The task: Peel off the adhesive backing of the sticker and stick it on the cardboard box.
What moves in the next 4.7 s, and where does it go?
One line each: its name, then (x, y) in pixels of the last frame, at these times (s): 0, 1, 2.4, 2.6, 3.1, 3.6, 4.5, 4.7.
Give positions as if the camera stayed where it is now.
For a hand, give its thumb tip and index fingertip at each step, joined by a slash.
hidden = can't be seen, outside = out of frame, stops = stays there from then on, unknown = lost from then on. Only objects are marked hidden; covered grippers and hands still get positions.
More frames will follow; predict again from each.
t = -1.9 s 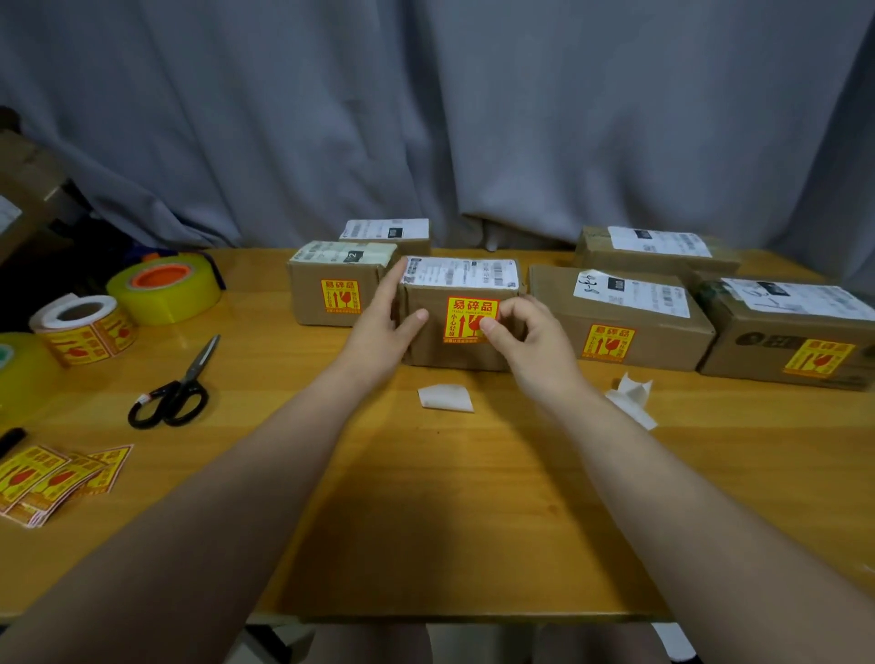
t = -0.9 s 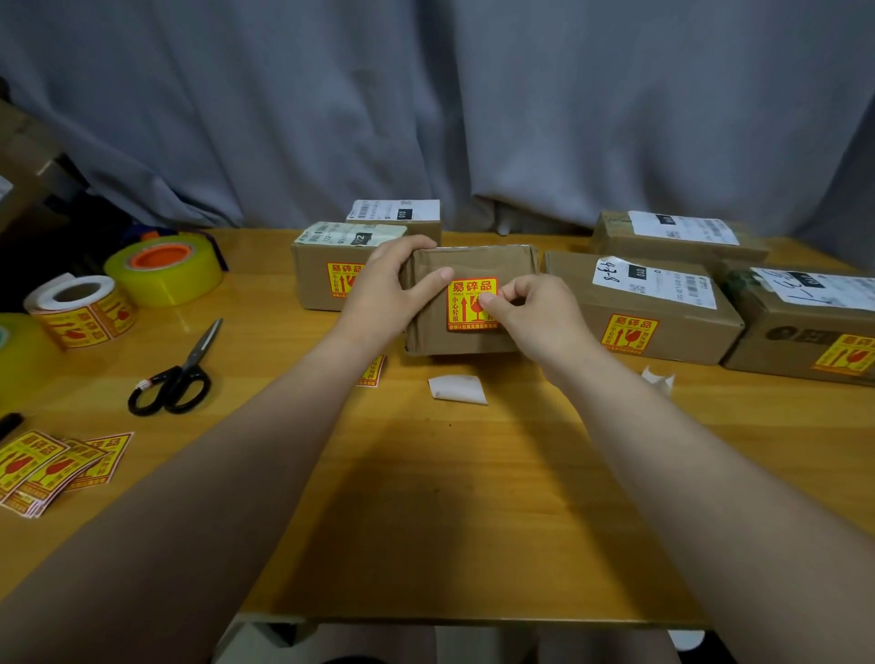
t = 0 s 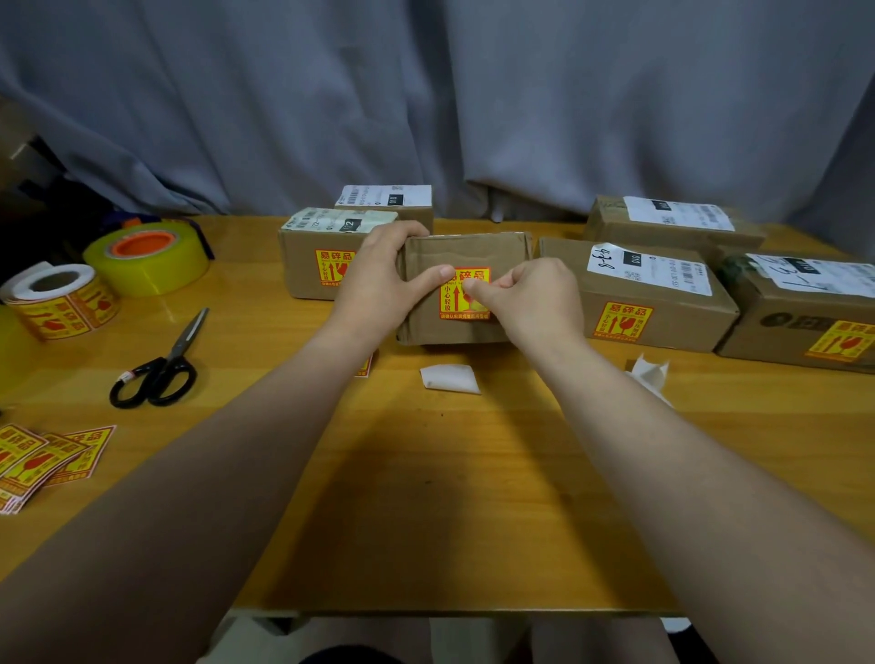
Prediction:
small cardboard box with white label: (465, 289) (458, 292) (487, 262) (496, 244) (488, 216) (485, 206) stops
long flat cardboard box: (674, 227) (674, 227) (674, 227) (674, 227) (674, 227) (665, 217) (579, 145) (516, 216)
yellow and red fragile sticker: (465, 293) (458, 300) (499, 264) (510, 242) (500, 215) hidden hidden hidden
left hand: (452, 263)/(429, 228) (448, 278)/(418, 232) (475, 231)/(471, 225) (480, 214)/(482, 210) (491, 206)/(479, 182) (549, 209)/(546, 207) (559, 171)/(521, 43) (483, 229)/(456, 161)
right hand: (461, 274)/(483, 298) (458, 304)/(521, 248) (537, 247)/(535, 197) (550, 223)/(558, 196) (565, 218)/(569, 191) (633, 238)/(647, 179) (556, 168)/(546, 93) (503, 234)/(483, 162)

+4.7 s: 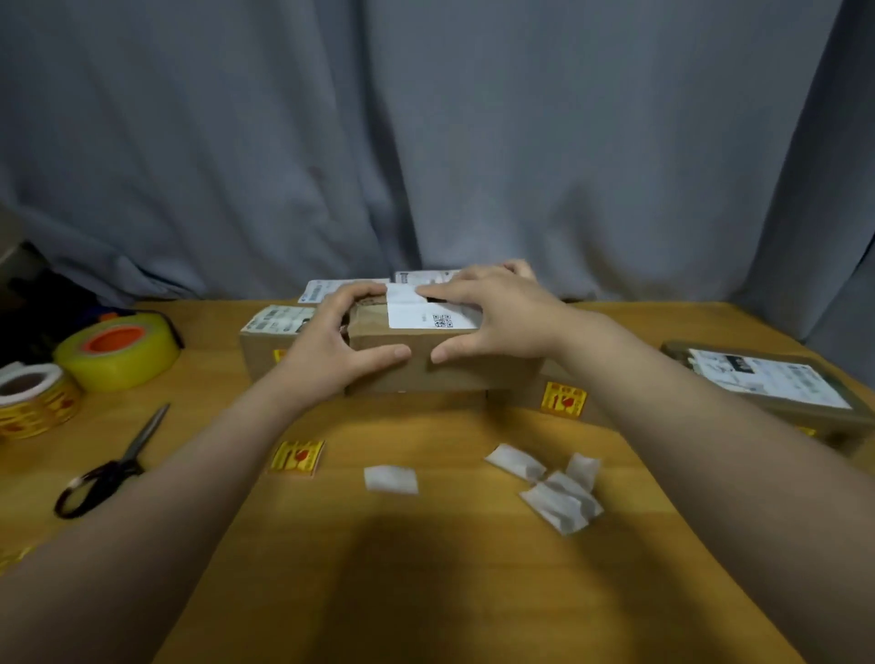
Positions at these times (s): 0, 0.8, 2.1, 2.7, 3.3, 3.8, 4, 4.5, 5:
long flat cardboard box: (440, 337) (407, 395) (406, 405) stops
yellow and red fragile sticker: (297, 456) (306, 459) (428, 448) (444, 445) (442, 448) (422, 474) (421, 480) (457, 434) (437, 461)
left hand: (410, 350)/(389, 286) (314, 418)/(289, 395) (415, 428)/(420, 406) (412, 451)/(420, 456) (415, 451)/(422, 456) (426, 449)/(430, 450) (430, 447)/(434, 450) (365, 436)/(376, 443) (441, 439)/(440, 444)
right hand: (428, 353)/(416, 283) (415, 392)/(407, 353) (435, 430)/(436, 417) (451, 427)/(451, 410) (449, 433)/(448, 409) (430, 441)/(428, 438) (431, 442)/(427, 439) (488, 420)/(480, 428) (446, 435)/(437, 446)

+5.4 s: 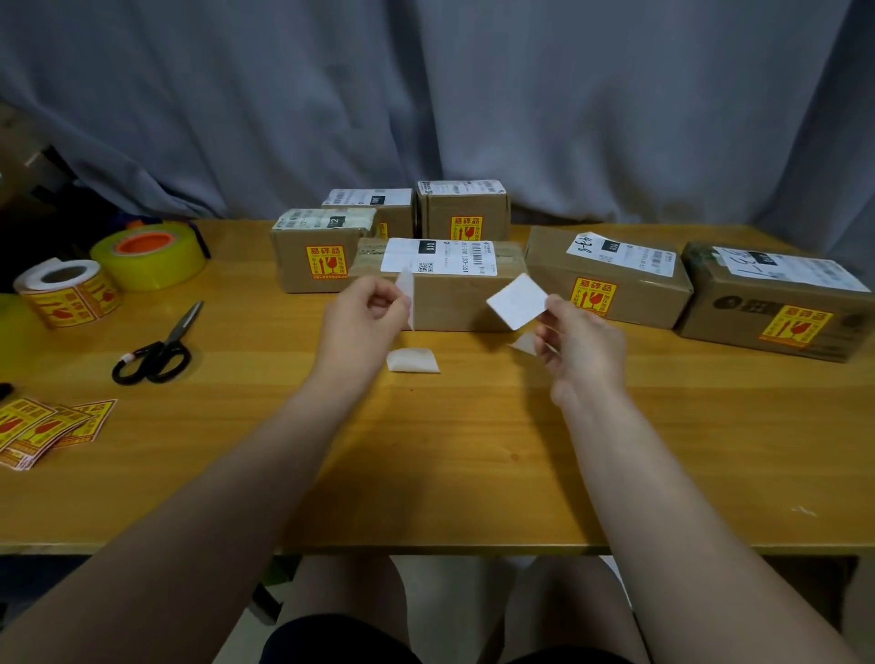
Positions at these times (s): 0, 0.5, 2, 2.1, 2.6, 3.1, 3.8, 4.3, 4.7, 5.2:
yellow and red fragile sticker: (518, 301) (478, 306) (450, 286) (452, 274) (466, 258) (484, 221) (446, 271) stops
white sticker backing paper: (406, 296) (462, 380) stops
left hand: (408, 297)/(409, 298) (480, 333)/(455, 319) (400, 285)/(384, 242) (400, 277)/(383, 244) (406, 260)/(414, 242) (435, 306)/(413, 232) (426, 241)/(412, 236) (436, 242)/(408, 238) (425, 234)/(409, 238) (453, 271)/(410, 242)
right hand: (544, 300)/(545, 304) (506, 295)/(497, 307) (463, 288)/(461, 289) (461, 272)/(458, 279) (477, 260)/(472, 268) (488, 215)/(489, 235) (453, 260)/(454, 276) (468, 259)/(485, 270) (437, 247)/(473, 233) (447, 268)/(470, 236)

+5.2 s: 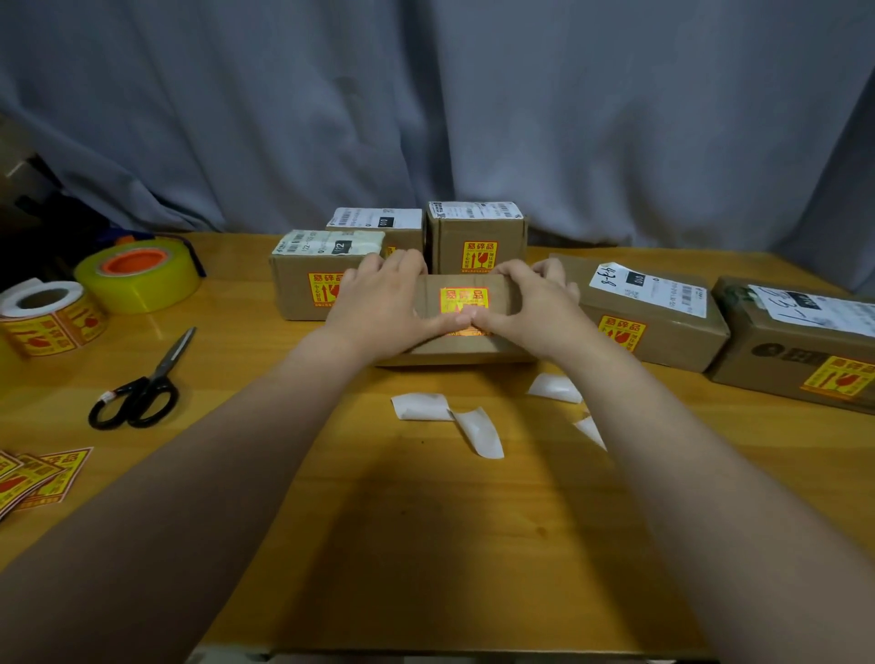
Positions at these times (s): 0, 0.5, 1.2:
long flat cardboard box: (462, 319) (468, 329) (486, 322)
yellow and red fragile sticker: (465, 311) (468, 326) (480, 329)
left hand: (472, 312)/(423, 275) (446, 276)/(423, 290) (480, 301)/(470, 282)
right hand: (464, 306)/(489, 270) (468, 301)/(493, 284) (534, 296)/(559, 271)

